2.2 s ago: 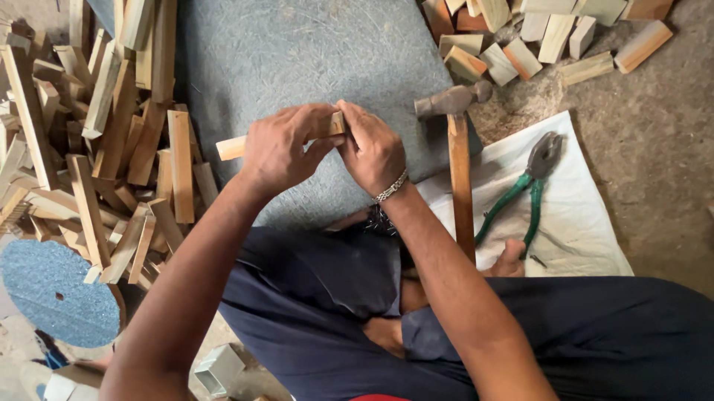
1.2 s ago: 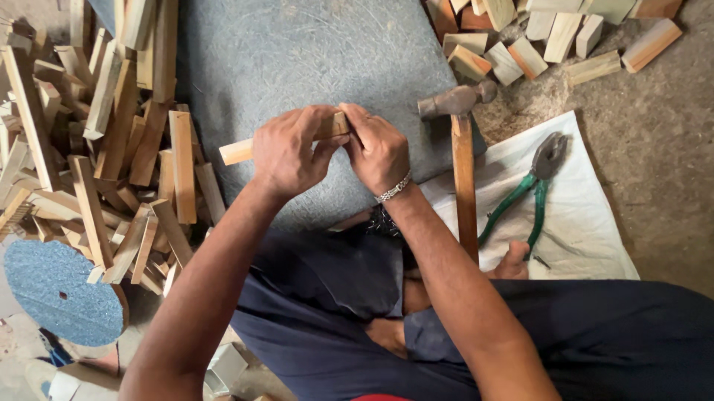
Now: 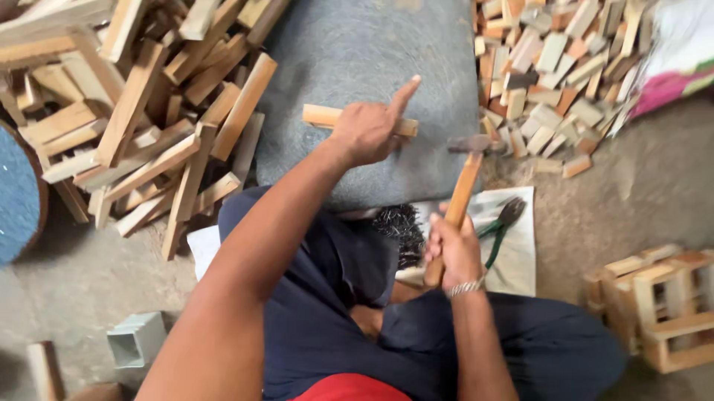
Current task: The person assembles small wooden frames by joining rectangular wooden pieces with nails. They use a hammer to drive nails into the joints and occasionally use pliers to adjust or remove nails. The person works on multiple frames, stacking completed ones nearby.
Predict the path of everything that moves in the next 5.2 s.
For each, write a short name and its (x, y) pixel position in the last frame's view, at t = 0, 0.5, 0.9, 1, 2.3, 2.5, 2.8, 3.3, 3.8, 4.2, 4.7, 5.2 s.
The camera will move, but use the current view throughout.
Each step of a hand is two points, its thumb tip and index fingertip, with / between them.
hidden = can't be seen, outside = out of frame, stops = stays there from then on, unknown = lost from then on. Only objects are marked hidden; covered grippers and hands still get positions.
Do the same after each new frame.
hammer with wooden handle: (457, 206) (488, 266) (464, 201) (430, 192) (478, 236) stops
rectangular wooden frame: (359, 121) (341, 127) (343, 125) (347, 130) outside outside (618, 334) (598, 346) (599, 390) (543, 384) (534, 363) (534, 324)
left hand: (400, 143)/(409, 78) (402, 149)/(405, 73) (398, 146)/(402, 72) (401, 147)/(405, 75) (441, 208)/(446, 194) (407, 237)/(413, 218) (501, 316)/(518, 260) (529, 329)/(541, 273) (511, 322)/(521, 250) (454, 271)/(541, 253) (443, 255)/(531, 247) (463, 233)/(512, 234)
right hand: (437, 222)/(441, 211) (452, 243)/(467, 221) (424, 229)/(439, 222) (418, 225)/(432, 219) (608, 275)/(636, 283) (675, 337)/(685, 330) (620, 399)/(596, 356) (587, 397)/(562, 353) outside/(548, 384) (429, 387)/(467, 390) (452, 394)/(486, 396) (476, 348)/(485, 337)

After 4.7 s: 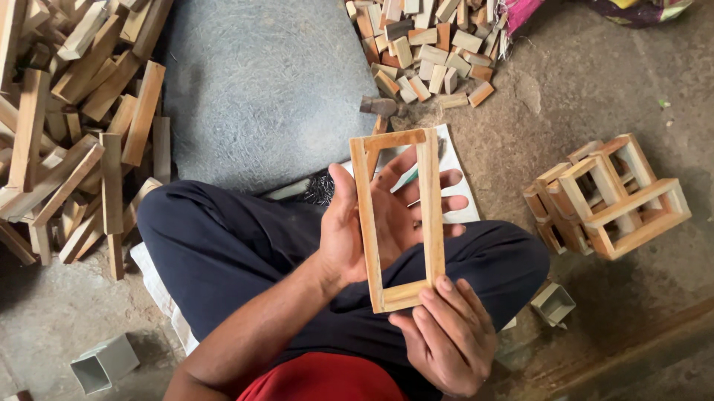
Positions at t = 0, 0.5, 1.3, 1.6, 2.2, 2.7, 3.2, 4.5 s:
hammer with wooden handle: (378, 125) (378, 125) (378, 125) (378, 125) (361, 165) (387, 182) (413, 195) (413, 195)
rectangular wooden frame: (398, 221) (428, 203) (638, 182) (650, 172) (600, 164) stops
long orange-brown wooden strip: (143, 114) (143, 114) (143, 114) (143, 114) (173, 86) (180, 85) (203, 83) (189, 94)
left hand: (328, 166)/(425, 149) (359, 153)/(426, 154) (340, 202)/(350, 196) (277, 138)/(262, 122) (197, 65)/(209, 58) (198, 63)/(242, 58) (210, 68)/(254, 72) (235, 65)/(260, 68)
right hand: (393, 312)/(420, 302) (415, 268)/(419, 253) (585, 194)/(599, 193) (613, 184)/(642, 174) (369, 189)/(399, 163) (372, 208)/(401, 174) (423, 102)/(435, 87) (356, 145)/(367, 132)

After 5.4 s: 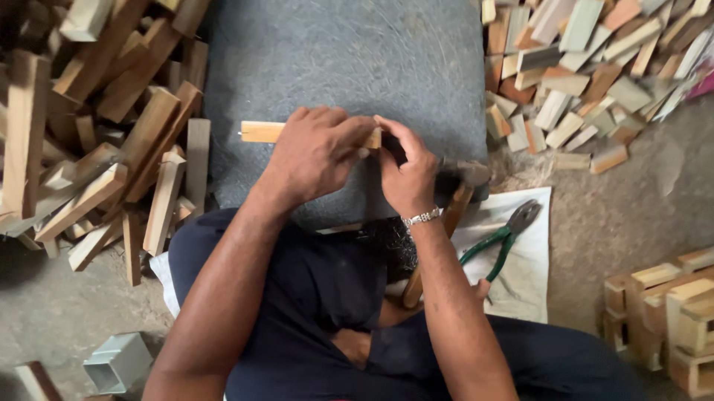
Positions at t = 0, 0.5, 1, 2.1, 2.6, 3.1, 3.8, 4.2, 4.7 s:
hammer with wooden handle: (452, 217) (452, 217) (452, 217) (469, 222) (453, 179) (503, 231) (460, 208) (472, 213) (472, 213)
long orange-brown wooden strip: (310, 135) (319, 136) (319, 134) (319, 135) (316, 118) (319, 131) (326, 165) (390, 178) (363, 152)
small wooden block: (374, 143) (377, 142) (374, 142) hidden hidden hidden (362, 79) (364, 100) hidden
left hand: (360, 155)/(370, 126) (374, 155)/(373, 124) (375, 154)/(372, 124) (384, 142)/(374, 129) (388, 135)/(374, 123) (386, 139)/(372, 124) (365, 128)/(350, 91) (378, 156)/(318, 108) (380, 166)/(379, 136)
right hand: (382, 147)/(381, 119) (384, 146)/(382, 119) (382, 149)/(380, 121) (428, 264)/(440, 239) (408, 234)/(429, 225) (419, 241)/(441, 236) (433, 223)/(476, 198) (412, 203)/(415, 182) (558, 115)/(582, 109)

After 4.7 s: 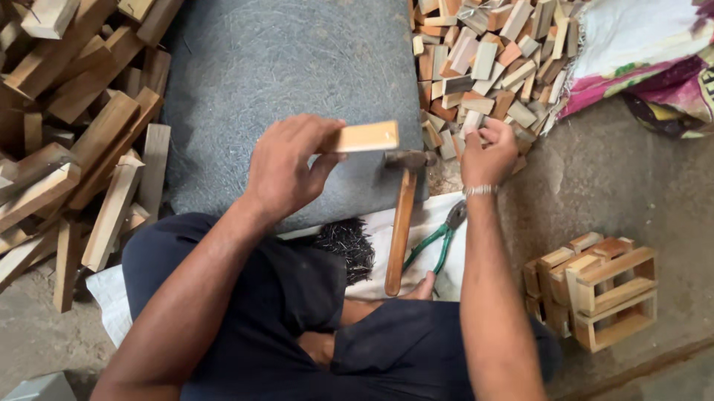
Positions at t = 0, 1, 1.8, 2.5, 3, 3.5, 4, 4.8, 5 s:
hammer with wooden handle: (402, 223) (402, 223) (402, 223) (402, 223) (402, 223) (402, 223) (402, 223) (409, 230) (397, 241)
long orange-brown wooden strip: (332, 140) (304, 136) (295, 145) (305, 154) (296, 152) (289, 152) (288, 152) (296, 149) (304, 144)
small wooden block: (472, 124) (410, 180) (378, 171) (366, 162) (363, 157) (365, 154) (366, 153) (354, 159) (351, 160)
left hand: (341, 158)/(342, 131) (336, 155)/(317, 126) (328, 158)/(313, 136) (339, 168)/(332, 148) (342, 168)/(343, 135) (350, 166)/(350, 140) (347, 164)/(347, 139) (353, 158)/(350, 143) (354, 160)/(348, 147)
right hand: (465, 131)/(480, 126) (400, 183)/(423, 176) (356, 166)/(377, 155) (356, 157)/(368, 144) (349, 164)/(360, 139) (349, 162)/(351, 135) (348, 163)/(351, 136) (391, 223)/(390, 211) (390, 232)/(392, 224)

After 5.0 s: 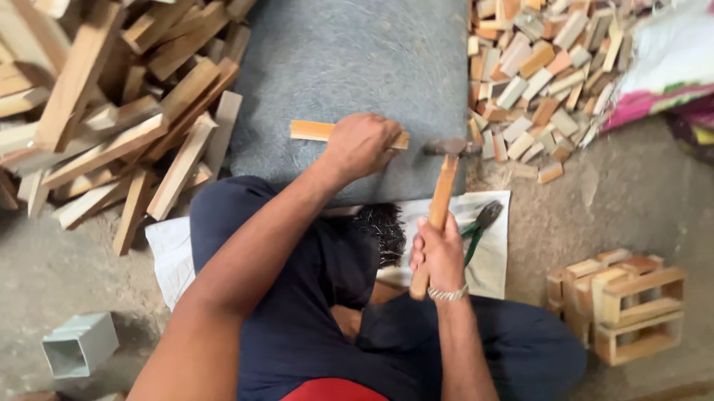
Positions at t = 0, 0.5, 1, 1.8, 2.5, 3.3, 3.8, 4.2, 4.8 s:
hammer with wooden handle: (438, 209) (565, 338) (442, 205) (432, 210) (429, 190) (425, 235) stops
long orange-brown wooden strip: (349, 135) (345, 134) (345, 133) (402, 133) (402, 133) (402, 133) (402, 133) (402, 133) (384, 144)
small wooden block: hidden hidden hidden (352, 131) (352, 131) (352, 131) (352, 131) (352, 131) (345, 111)
small wooden block: (390, 152) (392, 153) (410, 146) (450, 130) (450, 130) (450, 130) (450, 130) (450, 130) (429, 153)
long pale wooden strip: (221, 134) (221, 134) (221, 134) (227, 130) (236, 125) (429, 194) (436, 212) (400, 192) (350, 106)
left hand: (394, 153)/(390, 140) (388, 150)/(396, 75) (401, 152)/(400, 128) (266, 100)/(264, 85) (231, 110)/(214, 74) (376, 182)/(377, 158) (376, 199)/(382, 197) (386, 196)/(400, 174) (357, 119)/(355, 89)
right hand: (421, 222)/(424, 215) (417, 239)/(435, 224) (413, 224)/(422, 213) (404, 212)/(408, 216) (401, 198)/(406, 200) (474, 219)/(481, 195) (468, 232)/(491, 229) (429, 207)/(439, 185) (425, 163)/(432, 138)

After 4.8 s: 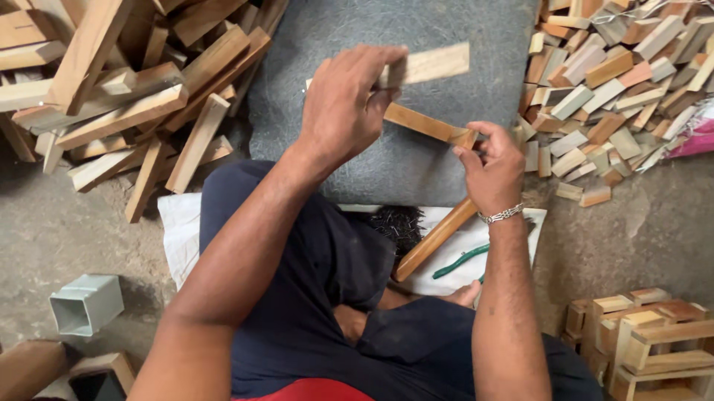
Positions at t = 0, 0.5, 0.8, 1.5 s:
small wooden block: (382, 78) (379, 62) (364, 88) hidden
small wooden block: (467, 139) (470, 131) (472, 125) (453, 140)
long pale wooden strip: (390, 72) (365, 17) (369, 16) (391, 52)
left hand: (396, 90)/(399, 53) (364, 33)/(363, 15) (368, 35)/(370, 12) (390, 69)/(403, 36)
right hand: (460, 148)/(473, 122) (472, 133)/(483, 108) (470, 137)/(483, 110) (455, 156)/(463, 141)

